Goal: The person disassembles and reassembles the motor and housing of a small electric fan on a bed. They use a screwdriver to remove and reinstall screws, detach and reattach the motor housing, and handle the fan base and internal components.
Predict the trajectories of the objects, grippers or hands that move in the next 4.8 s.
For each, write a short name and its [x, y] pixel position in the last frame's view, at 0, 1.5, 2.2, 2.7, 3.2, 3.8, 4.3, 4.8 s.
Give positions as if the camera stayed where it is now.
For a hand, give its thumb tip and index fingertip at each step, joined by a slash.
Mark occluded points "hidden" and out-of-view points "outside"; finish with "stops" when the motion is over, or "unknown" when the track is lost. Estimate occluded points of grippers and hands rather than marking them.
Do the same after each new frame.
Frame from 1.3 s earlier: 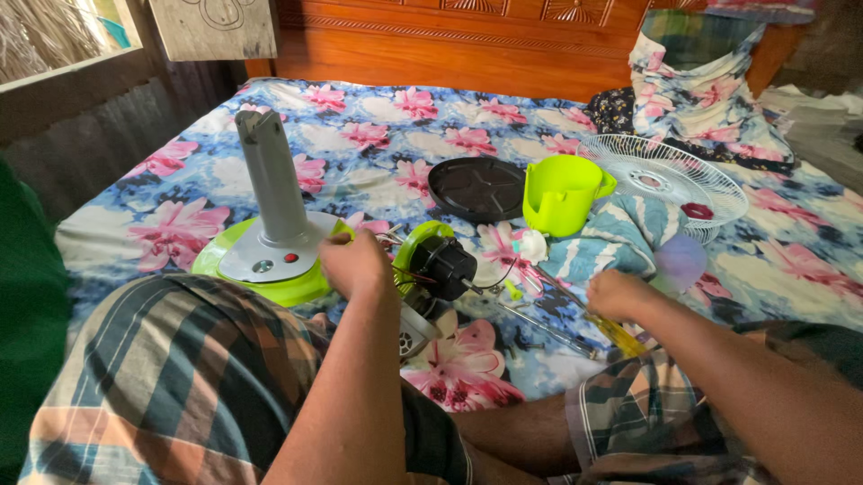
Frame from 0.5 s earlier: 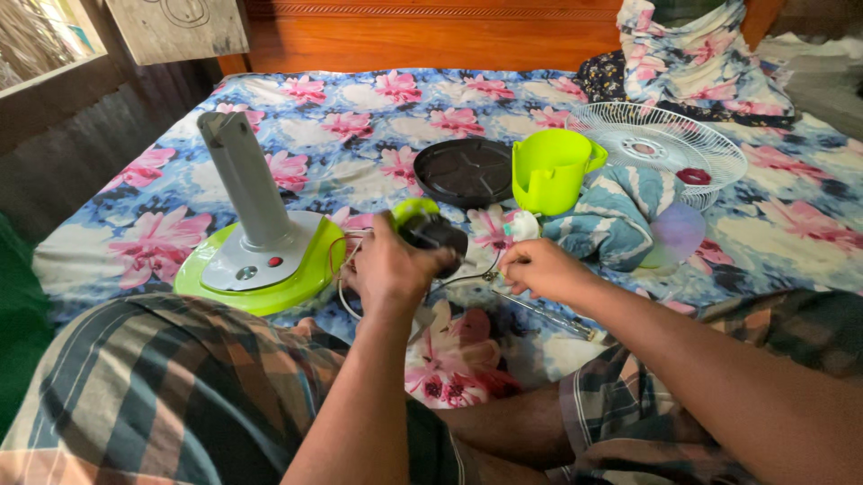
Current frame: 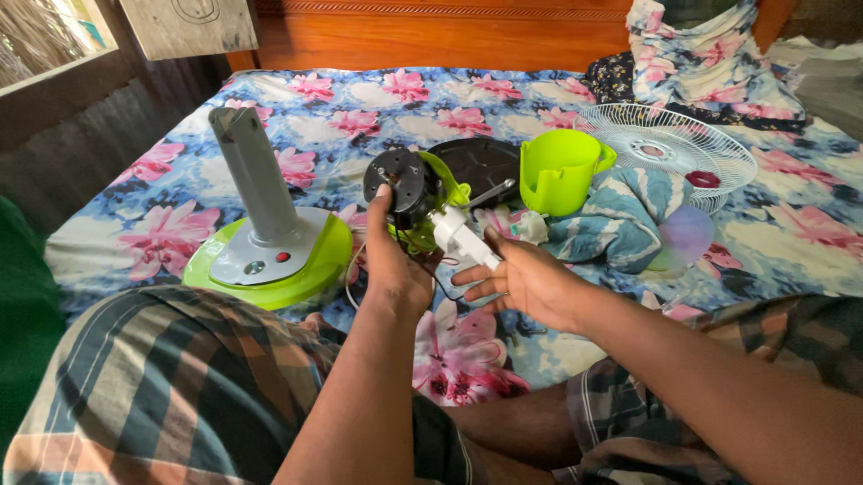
black fan motor with green mount and wires: [411, 193] [449, 208] [391, 205] [453, 262] [474, 269] [443, 265] stops
white plastic fan neck bracket with link arm: [465, 242] [484, 274] [411, 222] [466, 225] [477, 216] [424, 206] stops
slim clear-handled tester screwdriver: [562, 319] [562, 319] [562, 319] [562, 319] [562, 319] [575, 323] [557, 181] [502, 233]
left hand: [381, 189]/[416, 184] [432, 201]/[457, 209] [351, 225]/[401, 197] [422, 249]/[486, 265] [491, 224]/[468, 170] [439, 211]/[422, 190] [432, 215]/[419, 216] [433, 214]/[418, 216]
right hand: [493, 235]/[463, 256] [499, 233]/[492, 238] [497, 245]/[492, 227] [480, 239]/[479, 221] [495, 233]/[482, 208] [561, 325]/[571, 319] [592, 195]/[576, 201] [514, 225]/[501, 247]

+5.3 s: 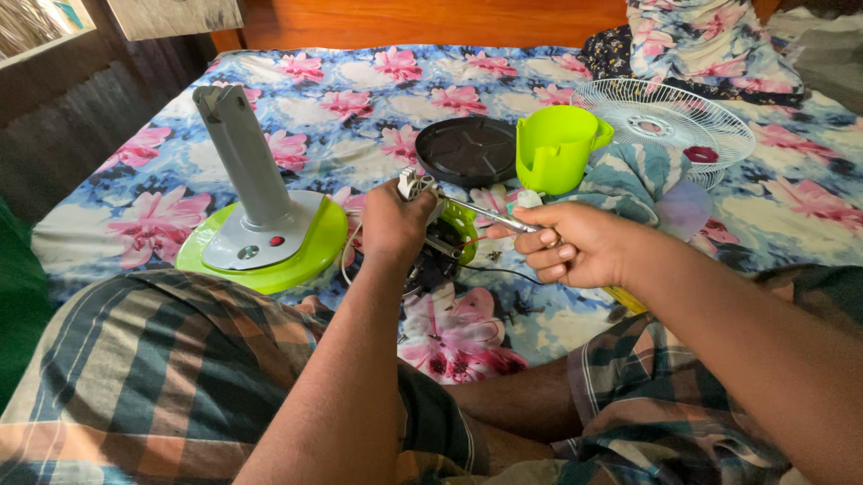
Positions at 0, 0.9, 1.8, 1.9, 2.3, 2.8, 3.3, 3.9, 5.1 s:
slim clear-handled tester screwdriver: [502, 218] [501, 217] [501, 220] [499, 222] [496, 222] [488, 227] [484, 214] [490, 213] [486, 230]
left hand: [432, 194]/[418, 192] [430, 194]/[417, 192] [436, 196]/[431, 191] [437, 192]/[432, 186] [428, 196]/[423, 192] [427, 194]/[416, 189] [434, 198]/[436, 189] [441, 199]/[433, 195] [417, 192]/[424, 188]
right hand: [517, 212]/[491, 236] [516, 212]/[491, 233] [508, 215]/[484, 234] [504, 218]/[480, 237] [498, 217]/[475, 236] [497, 219]/[470, 233] [503, 223]/[483, 234] [507, 233]/[498, 227] [479, 222]/[455, 234]

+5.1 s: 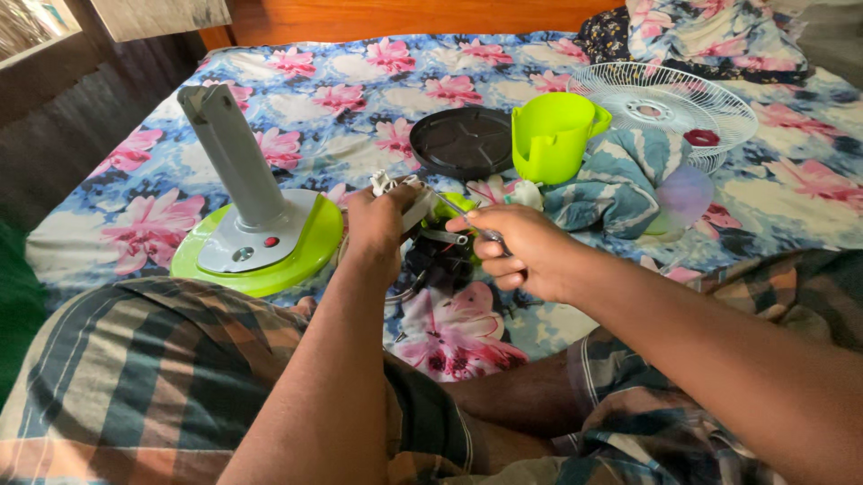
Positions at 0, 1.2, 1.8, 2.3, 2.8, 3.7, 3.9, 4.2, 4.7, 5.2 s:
black fan motor with green mount and wires: [438, 252] [452, 248] [458, 252] stops
white plastic fan neck bracket with link arm: [398, 193] [429, 185] [441, 187] [444, 185] [439, 181] [447, 182] stops
slim clear-handled tester screwdriver: [479, 226] [496, 207] [517, 221] [514, 227] [502, 208] [505, 208] [513, 218] [506, 209] [516, 219] [537, 226]
left hand: [410, 187]/[418, 184] [446, 196]/[444, 179] [453, 204]/[447, 194] [456, 203]/[452, 191] [453, 198]/[454, 188] [460, 201]/[458, 191] stops
right hand: [473, 217]/[450, 230] [500, 221]/[488, 221] [518, 222]/[498, 221] [505, 209]/[475, 219] [509, 206]/[477, 216] [516, 222]/[500, 212] [514, 207]/[477, 215] [510, 226]/[493, 227] [520, 209]/[501, 204] [523, 208]/[496, 219]

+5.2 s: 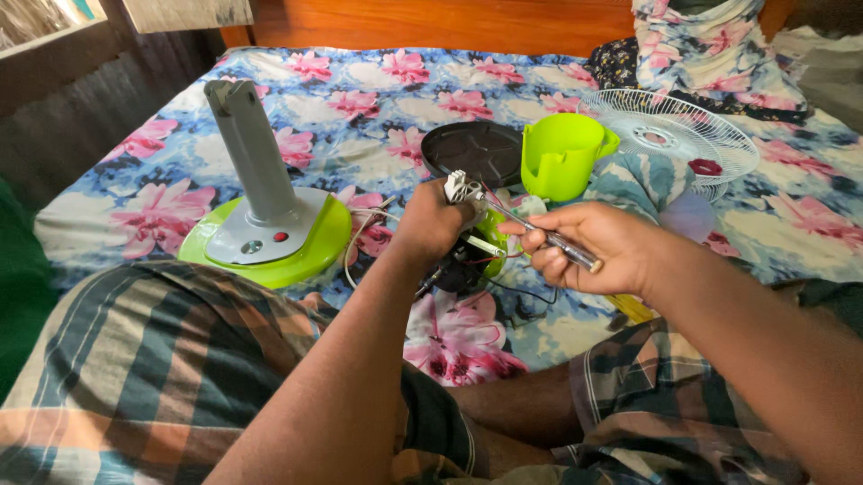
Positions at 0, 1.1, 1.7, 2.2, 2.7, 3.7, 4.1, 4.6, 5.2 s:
black fan motor with green mount and wires: [468, 257] [471, 256] [471, 258] [471, 256] [477, 260] [484, 256] [488, 259] [488, 257] [468, 255]
white plastic fan neck bracket with link arm: [461, 190] [463, 190] [469, 192] [465, 190] [475, 191] [480, 193] [484, 197] [484, 197] [463, 191]
slim clear-handled tester screwdriver: [546, 237] [533, 239] [545, 248] [527, 223] [527, 219] [539, 211] [524, 187] [521, 193] [556, 295]
left hand: [475, 210]/[475, 203] [475, 211]/[479, 200] [480, 215]/[481, 205] [478, 211]/[479, 205] [487, 210]/[487, 199] [491, 208]/[485, 201] [498, 213]/[492, 204] [499, 211]/[493, 204] [480, 201]/[478, 198]
right hand: [534, 218]/[506, 228] [524, 235]/[512, 233] [537, 233]/[510, 247] [530, 239]/[517, 224] [530, 234]/[538, 237] [524, 226]/[532, 233] [505, 206]/[509, 213] [508, 209]/[510, 211] [491, 273]/[488, 276]

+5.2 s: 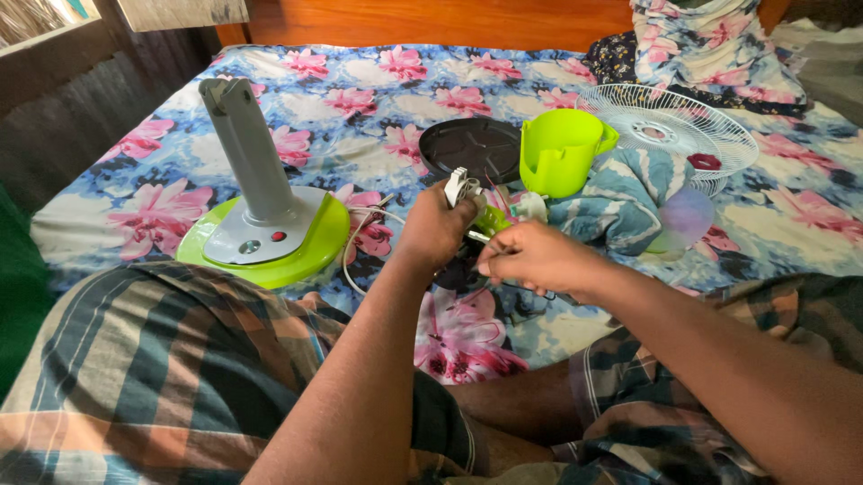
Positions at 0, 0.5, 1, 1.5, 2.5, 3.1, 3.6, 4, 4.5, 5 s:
black fan motor with green mount and wires: [467, 253] [475, 262] [486, 258] [483, 249] [430, 215] [404, 243] [387, 236] stops
white plastic fan neck bracket with link arm: [461, 189] [476, 193] [505, 194] [528, 154] [575, 148] [560, 154] [552, 132] [544, 147] [529, 171] [531, 174]
slim clear-handled tester screwdriver: [556, 292] hidden hidden hidden [577, 229] [567, 233] [567, 219] [570, 227] [567, 238] [568, 240]
left hand: [478, 198]/[476, 195] [489, 207]/[465, 174] [490, 175]/[480, 168] [467, 176]/[472, 171] [413, 178]/[397, 178] [330, 205]/[334, 216] [540, 171]/[489, 125] [527, 169]/[499, 148] [472, 123]/[470, 108] [456, 153]/[454, 164]
right hand: [490, 271]/[487, 274] [491, 234]/[491, 185] [492, 224]/[504, 199] [517, 179]/[533, 139] [629, 120]/[556, 164] [607, 130]/[528, 172] [615, 108]/[531, 161] [593, 115]/[534, 169] [567, 131]/[521, 193] [573, 132]/[512, 201]

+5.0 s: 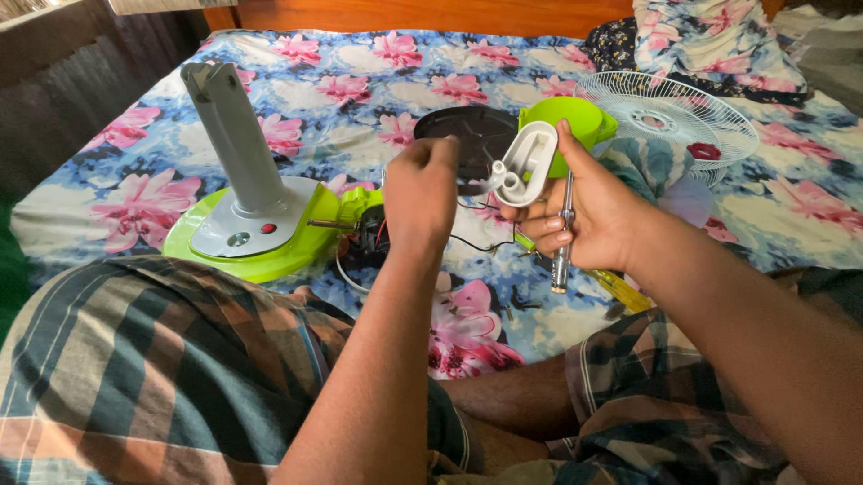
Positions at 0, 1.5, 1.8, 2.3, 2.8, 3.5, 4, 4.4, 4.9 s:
white plastic fan neck bracket with link arm: [526, 164] [449, 200] [448, 192] [415, 190] [420, 191] [431, 186] [450, 170] [472, 171] [461, 190]
slim clear-handled tester screwdriver: [564, 234] [484, 333] stops
purple and white toothbrush: hidden hidden hidden hidden hidden [468, 207] [475, 210] [496, 239] [508, 224]
left hand: [448, 142]/[446, 154] [414, 164]/[431, 168] [425, 175]/[435, 178] [378, 169]/[413, 163] [383, 191]/[414, 175] [382, 177]/[427, 167] [414, 164]/[447, 162] [448, 159]/[446, 165] [432, 176]/[461, 173]
right hand: [570, 120]/[506, 193] [588, 222]/[581, 225] [600, 222]/[581, 223] [665, 285]/[629, 272] [667, 251]/[662, 241] [484, 237]/[469, 203] [480, 222]/[469, 181] [486, 223]/[480, 189] [516, 233]/[477, 204]

